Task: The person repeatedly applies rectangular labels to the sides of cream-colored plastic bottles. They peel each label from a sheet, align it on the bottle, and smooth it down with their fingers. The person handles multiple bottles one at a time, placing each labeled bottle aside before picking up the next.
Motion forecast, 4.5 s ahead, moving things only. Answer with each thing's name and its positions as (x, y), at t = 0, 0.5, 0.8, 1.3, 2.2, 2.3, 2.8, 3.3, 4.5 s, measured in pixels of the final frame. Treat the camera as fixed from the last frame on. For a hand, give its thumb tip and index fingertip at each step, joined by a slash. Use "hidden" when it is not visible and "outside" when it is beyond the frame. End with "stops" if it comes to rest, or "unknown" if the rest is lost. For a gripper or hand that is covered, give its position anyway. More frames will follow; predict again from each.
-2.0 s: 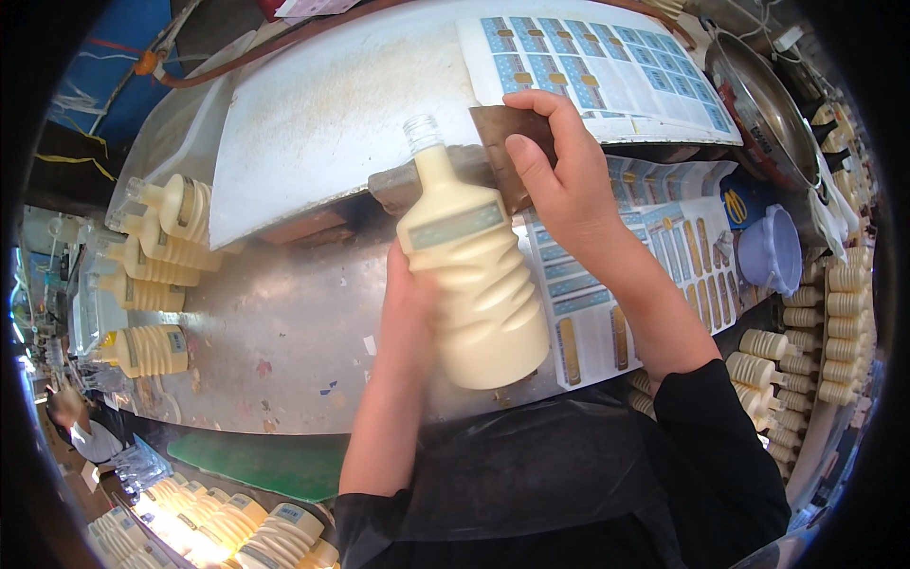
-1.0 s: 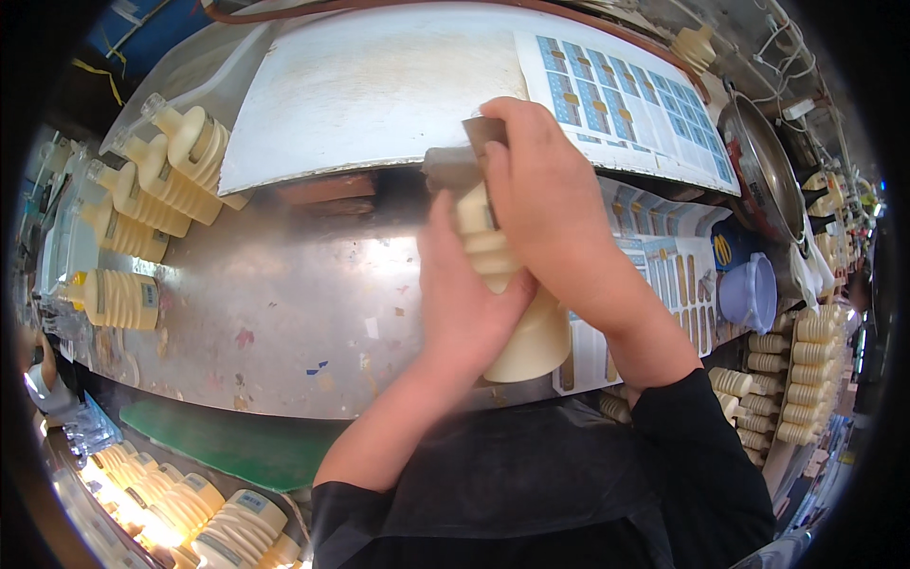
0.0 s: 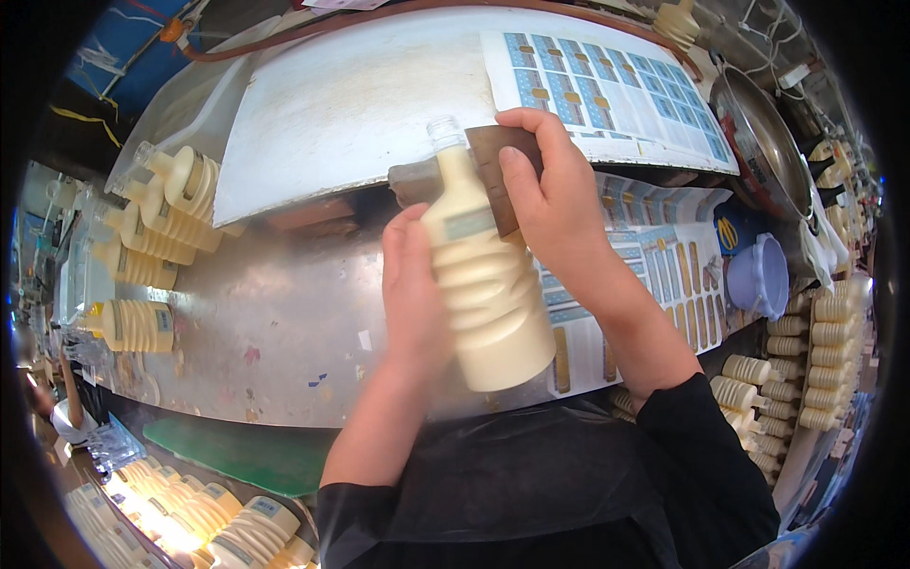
cream ribbed bottle: (481, 273) (479, 289) (484, 289) (480, 272) (484, 333) (482, 297) (475, 273) (473, 268) (460, 270)
brown flat scraper: (498, 168) (424, 149) (435, 151) (518, 161) (402, 153) (431, 148) (527, 159) (554, 214) (640, 176)
left hand: (411, 222)/(426, 206) (412, 225)/(434, 209) (452, 224)/(430, 204) (431, 226)/(423, 207) (422, 219)/(433, 201) (437, 218)/(436, 205) (414, 226)/(417, 210) (477, 335)/(418, 278) (461, 344)/(411, 287)
right hand: (514, 151)/(505, 121) (440, 180)/(437, 127) (452, 180)/(448, 128) (528, 152)/(527, 122) (421, 196)/(411, 150) (453, 178)/(446, 135) (537, 159)/(541, 123) (557, 217)/(569, 183) (655, 128)/(656, 115)

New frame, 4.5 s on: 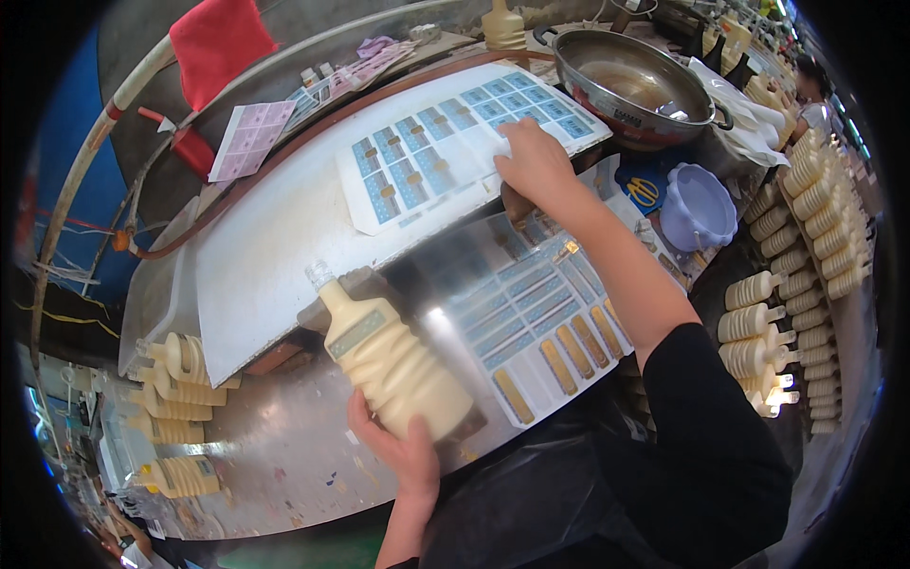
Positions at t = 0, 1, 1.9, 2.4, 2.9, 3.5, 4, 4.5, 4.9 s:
brown flat scraper: (516, 202) (551, 320) (508, 447) (503, 427) stops
rectangular barcode label: hidden (474, 299) (425, 413) (427, 408) stops
left hand: (414, 419)/(358, 390) (436, 423)/(366, 399) (403, 411)/(368, 389) (415, 409)/(369, 390) (414, 410)/(369, 390) (408, 410)/(368, 387) (418, 412)/(368, 388) stops
right hand: (505, 151)/(503, 137) (490, 294)/(490, 289) (484, 424)/(463, 406) (441, 404)/(450, 351) stops

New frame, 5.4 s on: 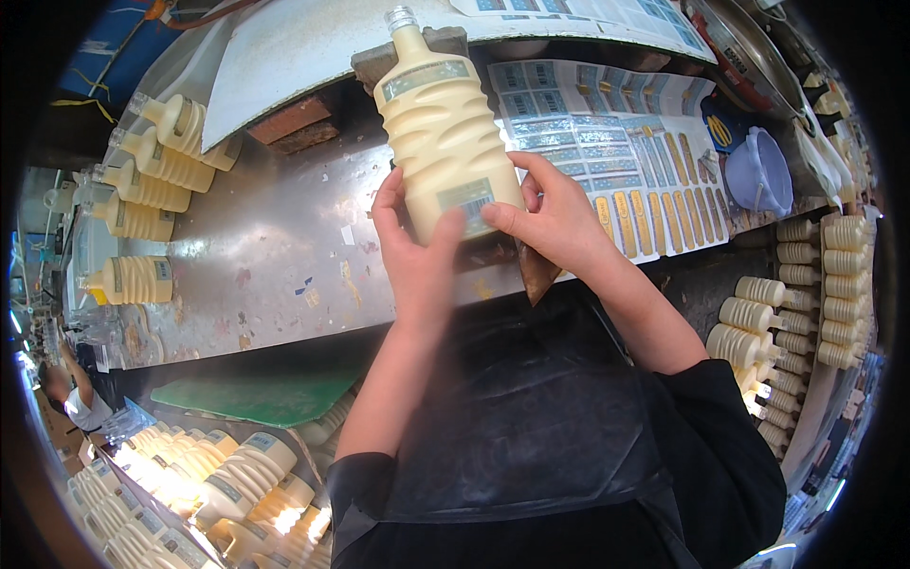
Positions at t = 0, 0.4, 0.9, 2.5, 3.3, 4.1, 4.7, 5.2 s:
cream ribbed bottle: (444, 141) (445, 142) (442, 142) (413, 173) (413, 173) (446, 133) (446, 141) (444, 146)
brown flat scraper: (537, 270) (538, 270) (489, 188) (463, 241) (429, 264) (505, 198) (495, 230) hidden
rectangular barcode label: (466, 206) (468, 206) (452, 203) (444, 240) (444, 240) (472, 212) (472, 208) (479, 205)
left hand: (455, 210)/(400, 174) (456, 209)/(401, 173) (476, 216)/(398, 174) (554, 564)/outside (535, 500)/(581, 490) (438, 189)/(391, 159) (466, 236)/(394, 176) (449, 226)/(397, 178)
right hand: (483, 212)/(505, 162) (485, 212)/(506, 160) (499, 185)/(483, 152) (480, 286)/(466, 277) (477, 250)/(463, 240) (516, 187)/(526, 155) (524, 251)/(508, 243) (461, 280)/(453, 267)

